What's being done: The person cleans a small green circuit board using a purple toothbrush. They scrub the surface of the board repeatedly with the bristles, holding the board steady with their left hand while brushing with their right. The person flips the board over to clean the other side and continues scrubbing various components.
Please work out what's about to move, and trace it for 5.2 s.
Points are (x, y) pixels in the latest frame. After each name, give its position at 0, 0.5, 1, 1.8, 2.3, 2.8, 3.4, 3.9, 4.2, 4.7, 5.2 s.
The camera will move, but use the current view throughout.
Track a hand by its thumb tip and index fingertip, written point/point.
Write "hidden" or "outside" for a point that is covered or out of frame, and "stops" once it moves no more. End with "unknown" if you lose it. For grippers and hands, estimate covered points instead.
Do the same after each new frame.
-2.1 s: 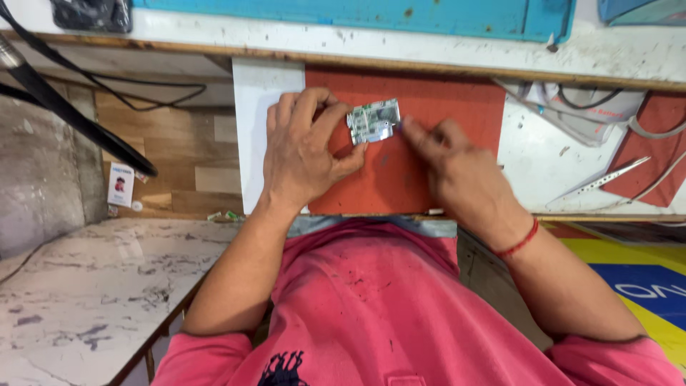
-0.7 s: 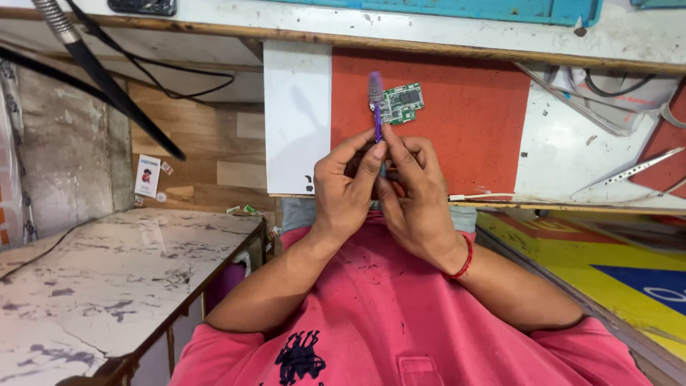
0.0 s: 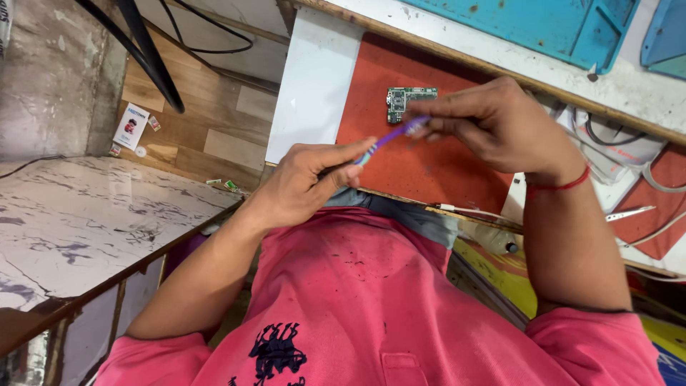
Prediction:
small green circuit board: (412, 104) (398, 108) (399, 114) (392, 111) (394, 106) (390, 102) (385, 105) (388, 105) (385, 110) (387, 101) (388, 103)
purple toothbrush: (373, 148) (363, 143) (369, 122) (367, 151) (368, 134) (380, 132) (385, 132) (364, 126) (379, 145) (389, 130) (375, 137)
left hand: (361, 171)/(377, 138) (339, 171)/(357, 136) (348, 167)/(360, 124) (347, 186)/(355, 144) (343, 176)/(356, 137) (356, 167)/(366, 129) (370, 179)/(374, 138) (349, 171)/(361, 130) (356, 180)/(366, 143) (370, 176)/(380, 133) (352, 170)/(366, 132)
right hand: (443, 122)/(410, 100) (405, 135)/(411, 90) (399, 138)/(405, 102) (407, 134)/(413, 101) (408, 131)/(412, 94) (410, 127)/(417, 100) (410, 125)/(416, 101) (412, 126)/(419, 104) (412, 129)/(418, 103) (406, 132)/(414, 97) (411, 127)/(414, 96)

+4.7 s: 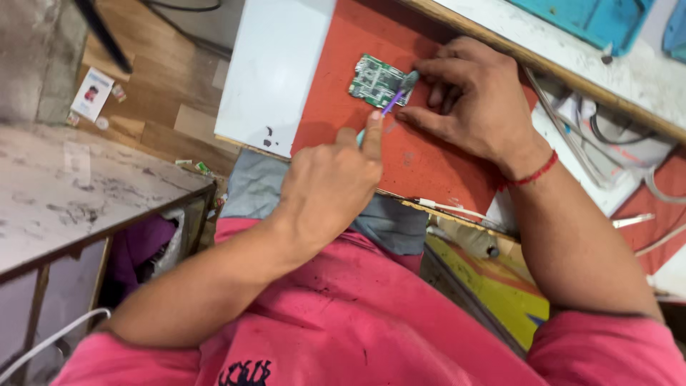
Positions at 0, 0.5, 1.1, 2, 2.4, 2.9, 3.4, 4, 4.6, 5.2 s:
purple toothbrush: (382, 115) (364, 123) (346, 120) (339, 99) (344, 105) (343, 121) (337, 114) (341, 133) (341, 95) (345, 118)
left hand: (355, 167)/(371, 118) (335, 159)/(355, 116) (309, 167)/(328, 122) (309, 153)/(331, 103) (313, 154)/(335, 101) (304, 164)/(324, 120) (307, 160)/(328, 111) (308, 173)/(332, 126) (314, 153)/(328, 100) (309, 165)/(323, 123)
right hand: (400, 121)/(414, 80) (407, 114)/(413, 79) (408, 114)/(409, 78) (409, 104)/(406, 70) (394, 113)/(402, 67) (393, 115)/(400, 67) (399, 115)/(400, 71) (397, 117)/(398, 75) stops

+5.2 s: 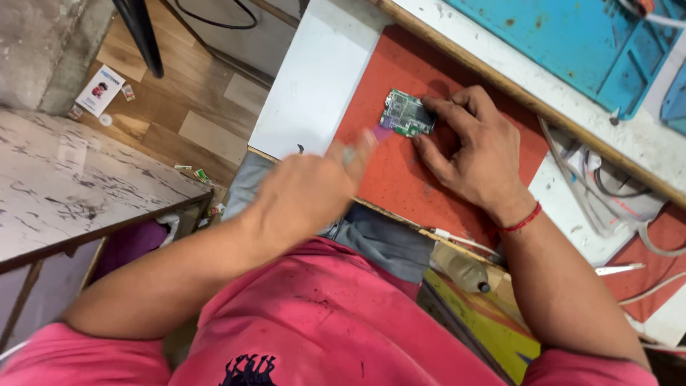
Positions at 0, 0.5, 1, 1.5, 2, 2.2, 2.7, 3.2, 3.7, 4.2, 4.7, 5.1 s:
small green circuit board: (408, 114) (402, 118) (404, 114) (404, 122) (411, 116) (406, 115) (407, 121) (412, 117) (411, 118) (416, 121) (417, 116) (414, 127)
purple toothbrush: (374, 137) (380, 151) (390, 150) (393, 155) (400, 123) (383, 132) (374, 127) (370, 128) (377, 124) (373, 116) (374, 144) (368, 153)
left hand: (334, 178)/(353, 140) (340, 177)/(365, 139) (343, 183)/(370, 145) (365, 185)/(388, 139) (366, 168)/(391, 122) (348, 181)/(372, 138) (345, 178)/(370, 132) (331, 177)/(357, 133) (347, 176)/(367, 130) (340, 163)/(366, 119) (331, 179)/(365, 141) (341, 181)/(369, 133)
right hand: (420, 140)/(427, 102) (419, 141)/(424, 104) (430, 135)/(438, 107) (430, 137)/(437, 107) (428, 137)/(438, 106) (431, 145)/(439, 109) (435, 145)/(440, 111) (432, 139)/(442, 107) (428, 141)/(436, 111) (438, 139)/(444, 107) (440, 138)/(445, 109) (428, 142)/(435, 104)

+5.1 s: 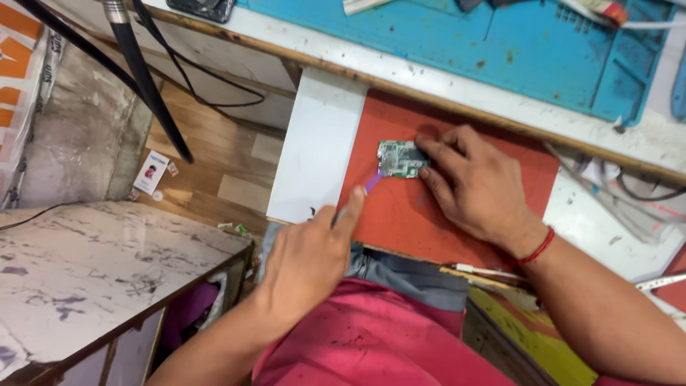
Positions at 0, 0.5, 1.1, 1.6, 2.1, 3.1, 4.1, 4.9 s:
small green circuit board: (404, 159) (397, 152) (399, 150) (398, 144) (400, 151) stops
purple toothbrush: (363, 190) (367, 178) (354, 165) (361, 159) (358, 173) (369, 183) (360, 175) (361, 169)
left hand: (342, 220)/(362, 171) (334, 210)/(352, 174) (321, 208)/(341, 166) (333, 205)/(356, 162) (329, 209)/(351, 175) (336, 216)/(359, 177) (327, 217)/(351, 180) (328, 216)/(348, 173)

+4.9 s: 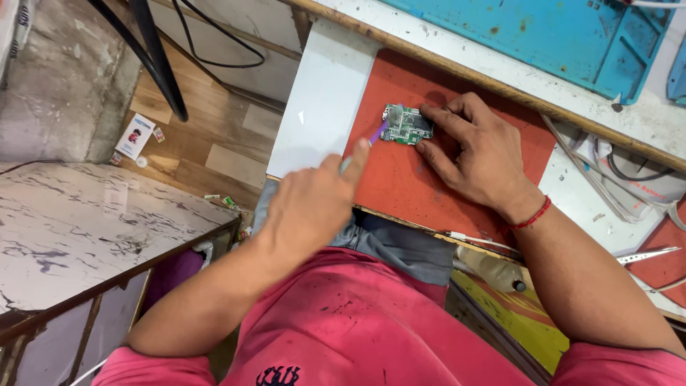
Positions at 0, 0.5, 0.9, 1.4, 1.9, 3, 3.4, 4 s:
small green circuit board: (406, 124) (403, 133) (405, 130) (403, 128) (408, 120) (402, 124) (400, 125) (385, 129)
purple toothbrush: (369, 142) (367, 140) (375, 130) (362, 169) (380, 125) (358, 141) (366, 164) (478, 134)
left hand: (334, 189)/(356, 146) (343, 181)/(358, 137) (351, 175)/(363, 133) (336, 205)/(347, 165) (353, 172)/(368, 127) (336, 189)/(351, 146) (339, 198)/(355, 153) (394, 200)/(395, 186)
right hand: (420, 146)/(423, 108) (420, 150)/(422, 115) (417, 150)/(420, 115) (420, 149)/(423, 114) (418, 148)/(422, 112) (416, 146)/(421, 109) (416, 144)/(421, 108) (469, 148)/(446, 137)

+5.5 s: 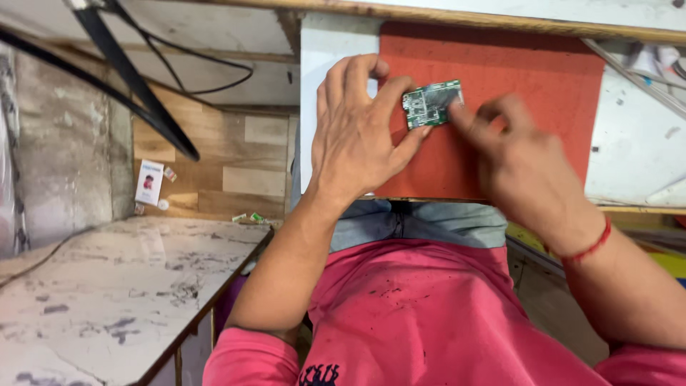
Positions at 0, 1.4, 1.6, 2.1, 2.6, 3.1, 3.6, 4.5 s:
small green circuit board: (433, 104) (431, 101) (438, 108) (429, 105) (432, 100) (431, 112) (422, 278) (416, 122)
purple toothbrush: (459, 109) (422, 107) (440, 106) (461, 95) (440, 104) (459, 117) (436, 281) (453, 112)
left hand: (422, 132)/(407, 88) (422, 138)/(398, 75) (424, 139)/(398, 76) (424, 132)/(407, 99) (426, 131)/(408, 95) (423, 139)/(409, 102) (418, 291)/(402, 261) (411, 146)/(388, 112)
right hand: (484, 150)/(446, 110) (469, 154)/(430, 114) (465, 146)/(434, 108) (487, 147)/(458, 105) (476, 141)/(445, 104) (490, 155)/(456, 110) (467, 295)/(435, 261) (472, 156)/(450, 115)

